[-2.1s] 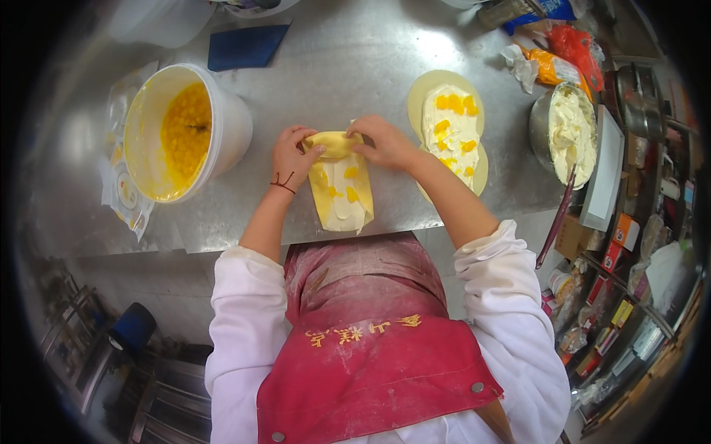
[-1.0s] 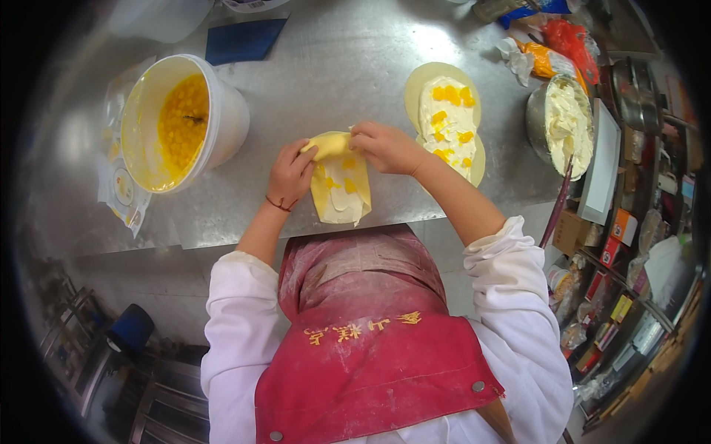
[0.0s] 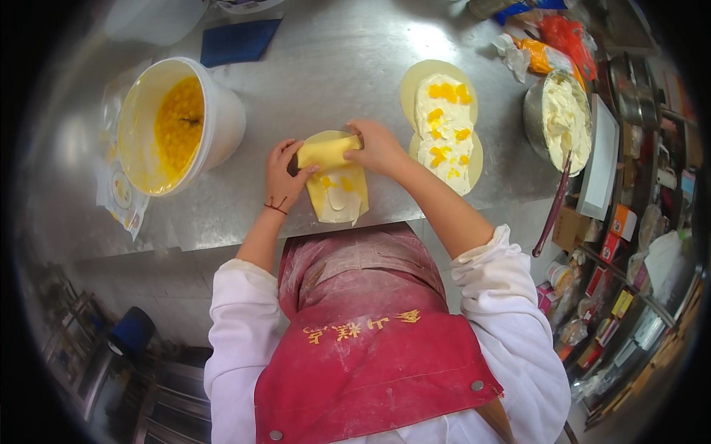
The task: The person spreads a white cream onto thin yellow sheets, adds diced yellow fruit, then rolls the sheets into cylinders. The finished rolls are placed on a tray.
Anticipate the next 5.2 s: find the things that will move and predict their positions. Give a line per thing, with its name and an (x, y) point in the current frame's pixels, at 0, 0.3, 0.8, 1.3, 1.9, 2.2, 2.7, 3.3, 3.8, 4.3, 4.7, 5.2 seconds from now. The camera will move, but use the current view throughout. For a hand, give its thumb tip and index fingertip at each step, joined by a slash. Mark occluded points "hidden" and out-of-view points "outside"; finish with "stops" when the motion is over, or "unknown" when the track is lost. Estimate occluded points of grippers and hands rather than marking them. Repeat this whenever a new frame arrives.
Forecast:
yellow crepe with cream and fruit filling: (334, 173) (334, 173) (332, 173) (334, 173) (333, 178) (335, 184) (337, 190) (336, 192) (337, 196) (343, 208) (343, 212) (337, 205)
left hand: (315, 167)/(300, 143) (308, 164)/(303, 142) (313, 165)/(311, 135) (313, 167)/(313, 140) (311, 174)/(311, 150) (305, 180)/(311, 162) (309, 202)/(318, 191) (322, 199)/(312, 169) (321, 206)/(318, 184) (323, 226)/(325, 213) (325, 230)/(314, 200) (316, 218)/(306, 190)
right hand: (348, 154)/(349, 127) (349, 153)/(346, 132) (343, 168)/(334, 163) (377, 150)/(378, 139) (350, 164)/(345, 146) (354, 173)/(347, 160) (366, 196)/(355, 187) (351, 196)/(348, 166) (357, 200)/(352, 183) (370, 216)/(361, 211) (368, 221)/(368, 193) (363, 208)/(360, 179)

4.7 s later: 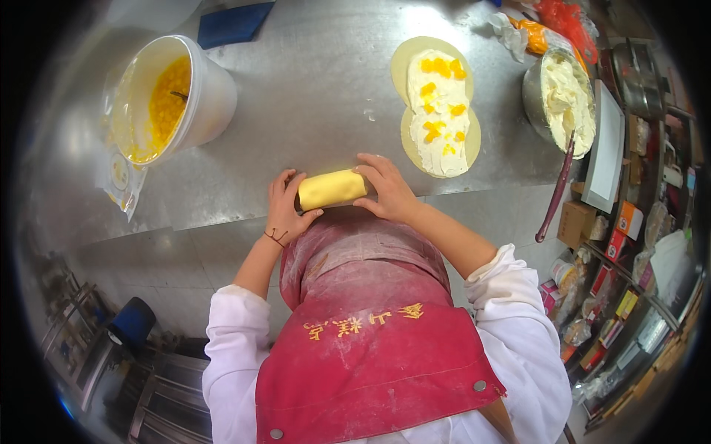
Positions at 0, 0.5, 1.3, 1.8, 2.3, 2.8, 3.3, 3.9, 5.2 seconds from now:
yellow crepe with cream and fruit filling: (332, 189) (326, 181) (307, 138) stops
left hand: (316, 210)/(304, 178) (307, 198)/(297, 169) (283, 164)/(265, 131) (272, 176)/(257, 147) (274, 169)/(260, 141) (382, 132)/(367, 115) (386, 86)/(382, 84) (407, 87)/(407, 67) (407, 130)/(402, 128)
right hand: (360, 200)/(359, 171) (355, 187)/(351, 155) (358, 200)/(357, 171) (353, 222)/(346, 200) (461, 169)/(468, 144) (474, 143)/(475, 123) (453, 89)/(455, 87) (446, 83)/(446, 73) (448, 137)/(451, 120)

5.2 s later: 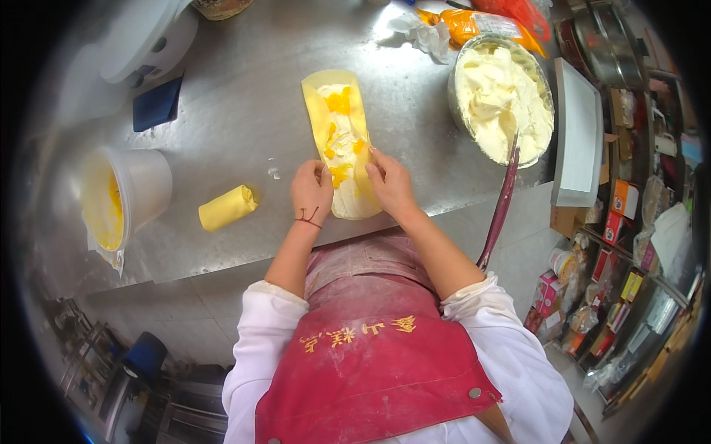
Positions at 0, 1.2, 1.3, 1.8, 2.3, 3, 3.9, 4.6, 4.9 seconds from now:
yellow crepe with cream and fruit filling: (342, 145) (342, 145) (342, 145) (346, 155) stops
left hand: (325, 171)/(321, 169) (300, 111)/(291, 97) (304, 97)/(294, 84) (306, 105)/(310, 106) (325, 96)/(321, 97) (329, 104)/(324, 100) (316, 117)/(313, 106) (312, 136)/(320, 116) (314, 133)/(319, 114)
right hand: (370, 169)/(371, 149) (369, 92)/(369, 80) (363, 86)/(362, 75) (363, 98)/(359, 94) (365, 101)/(361, 98) (353, 110)/(354, 102) (356, 111)/(359, 101) (370, 121)/(358, 108) (364, 120)/(357, 106)

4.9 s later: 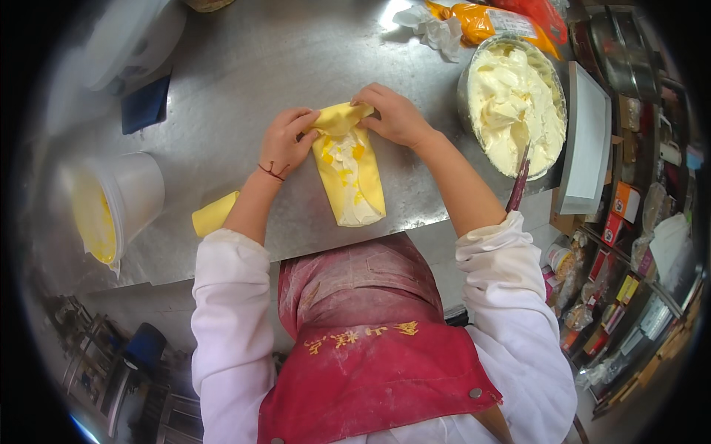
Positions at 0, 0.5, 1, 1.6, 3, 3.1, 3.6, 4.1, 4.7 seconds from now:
yellow crepe with cream and fruit filling: (348, 162) (348, 165) (349, 165) (350, 167) (350, 171) (350, 172) (352, 172) (351, 173) (353, 178)
left hand: (313, 134)/(318, 114) (311, 145)/(322, 127) (317, 139)/(320, 120) (319, 149)/(320, 129) (326, 190)/(325, 127) (326, 193)/(325, 130) (322, 169)/(328, 143) (326, 163)/(318, 130) (334, 176)/(331, 148)
right hand: (367, 121)/(359, 106) (376, 134)/(364, 120) (364, 131)/(359, 116) (366, 134)/(358, 115) (379, 167)/(362, 126) (382, 172)/(360, 127) (376, 156)/(365, 138) (363, 151)/(364, 121) (372, 170)/(366, 146)

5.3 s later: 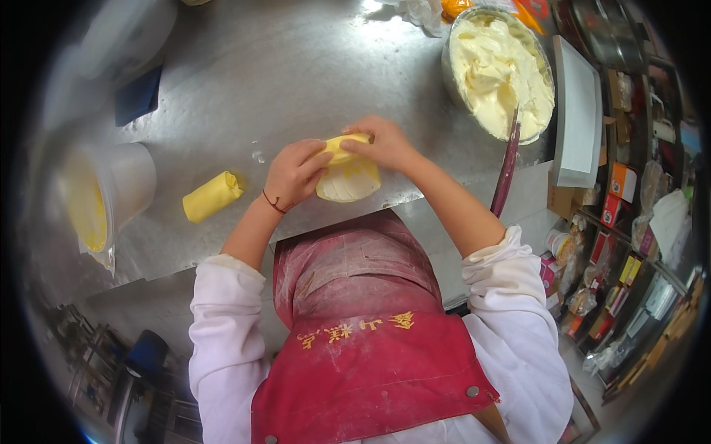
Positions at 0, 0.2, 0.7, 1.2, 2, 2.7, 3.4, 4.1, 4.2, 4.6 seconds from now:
yellow crepe with cream and fruit filling: (348, 164) (348, 166) (345, 169) (348, 175) (350, 191) (354, 219) (561, 127) (541, 59) (537, 58) (544, 60)
left hand: (323, 169)/(330, 154) (330, 179)/(328, 153) (331, 183)/(327, 154) (339, 190)/(334, 162) (336, 211)/(322, 179) (331, 254)/(320, 200) (567, 135)/(557, 110) (548, 47)/(543, 46) (546, 47)/(536, 44) (555, 84)/(550, 55)
right hand: (345, 147)/(346, 133) (349, 163)/(350, 141) (358, 178)/(355, 151) (365, 182)/(361, 161) (372, 206)/(377, 169) (380, 248)/(398, 185) (585, 137)/(578, 115) (555, 63)/(550, 54) (550, 62)/(547, 54) (550, 67)/(557, 55)

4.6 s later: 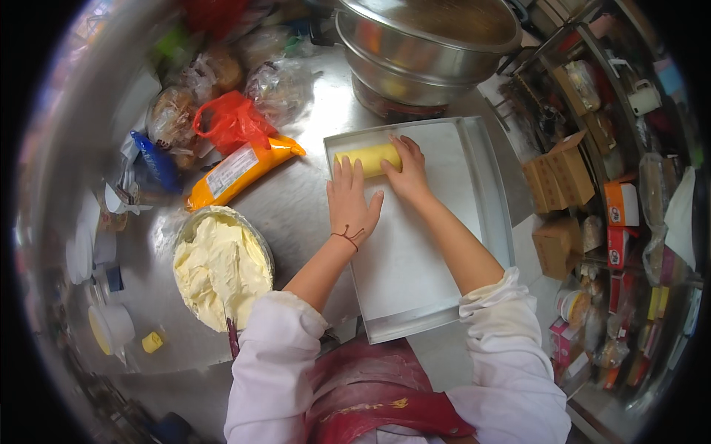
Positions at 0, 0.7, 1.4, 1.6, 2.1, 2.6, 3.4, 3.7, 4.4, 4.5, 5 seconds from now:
yellow crepe with cream and fruit filling: (152, 342) (152, 342) (152, 342) (156, 344) (138, 349) (217, 306) (375, 192) (379, 193) (359, 215) stops
left hand: (377, 193)/(353, 160) (191, 355)/(171, 337) (173, 346)/(155, 323) (173, 345)/(161, 328) (155, 353)/(141, 336) (209, 313)/(200, 264) (365, 198)/(345, 178) (377, 224)/(352, 190) (160, 378)/(146, 345) (167, 389)/(161, 366) (148, 403)/(148, 397)
right hand: (383, 163)/(393, 136) (283, 190)/(285, 151) (176, 339)/(166, 317) (182, 341)/(168, 322) (158, 348)/(150, 323) (267, 288)/(271, 249) (396, 192)/(400, 174) (400, 195)/(407, 170) (214, 388)/(186, 373) (203, 404)/(184, 396) (187, 404)/(171, 390)

